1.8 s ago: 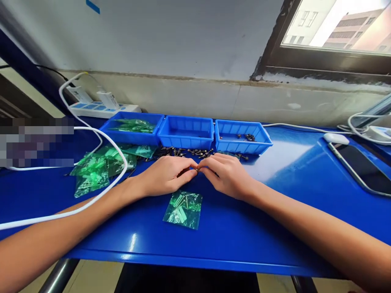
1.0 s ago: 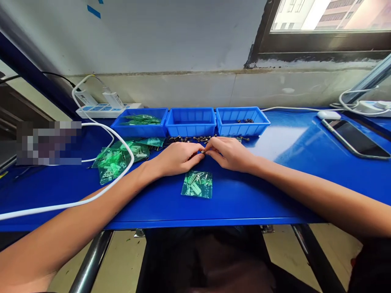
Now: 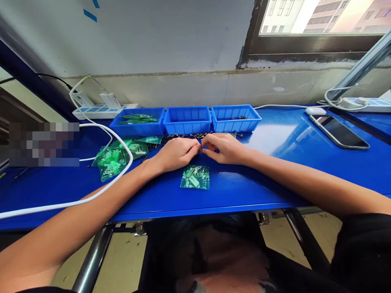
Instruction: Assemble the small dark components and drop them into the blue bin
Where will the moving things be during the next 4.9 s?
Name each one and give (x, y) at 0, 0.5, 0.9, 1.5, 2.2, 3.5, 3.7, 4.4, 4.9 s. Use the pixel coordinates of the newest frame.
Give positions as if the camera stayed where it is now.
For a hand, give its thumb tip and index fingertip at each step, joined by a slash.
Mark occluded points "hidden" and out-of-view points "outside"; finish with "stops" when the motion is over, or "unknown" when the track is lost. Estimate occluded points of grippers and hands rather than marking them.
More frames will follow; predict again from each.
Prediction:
small dark component with metal tip: (201, 147) (201, 148) (200, 147) (199, 148) (201, 145) (229, 113) (229, 115) hidden hidden
right hand: (204, 151)/(202, 149) (203, 147)/(202, 149) (202, 150)/(201, 149) (202, 149)/(202, 150) (203, 150)/(200, 146) (232, 114)/(228, 109) (232, 114)/(227, 109) (224, 121)/(219, 121) (210, 143)/(208, 141)

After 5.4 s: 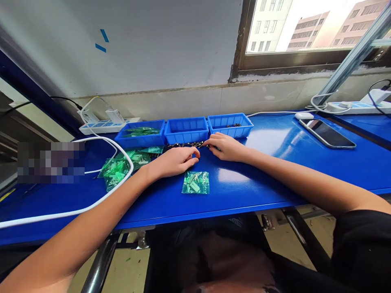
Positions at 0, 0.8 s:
right hand: (209, 148)/(202, 148) (201, 159)/(199, 164)

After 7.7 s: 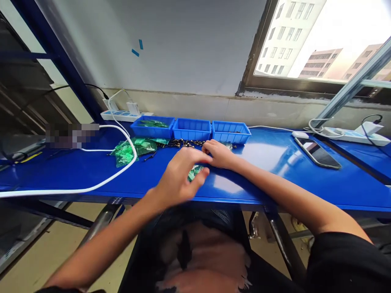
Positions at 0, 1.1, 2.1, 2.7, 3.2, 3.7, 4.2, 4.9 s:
left hand: (204, 160)/(207, 156) (204, 146)/(204, 146) (205, 148)/(205, 148) (205, 149)/(204, 149) (205, 148)/(204, 148) (205, 149)/(205, 150) (202, 148)/(204, 148) (202, 147)/(202, 147)
right hand: (202, 156)/(203, 157) (207, 146)/(206, 145) (208, 148)/(207, 148) stops

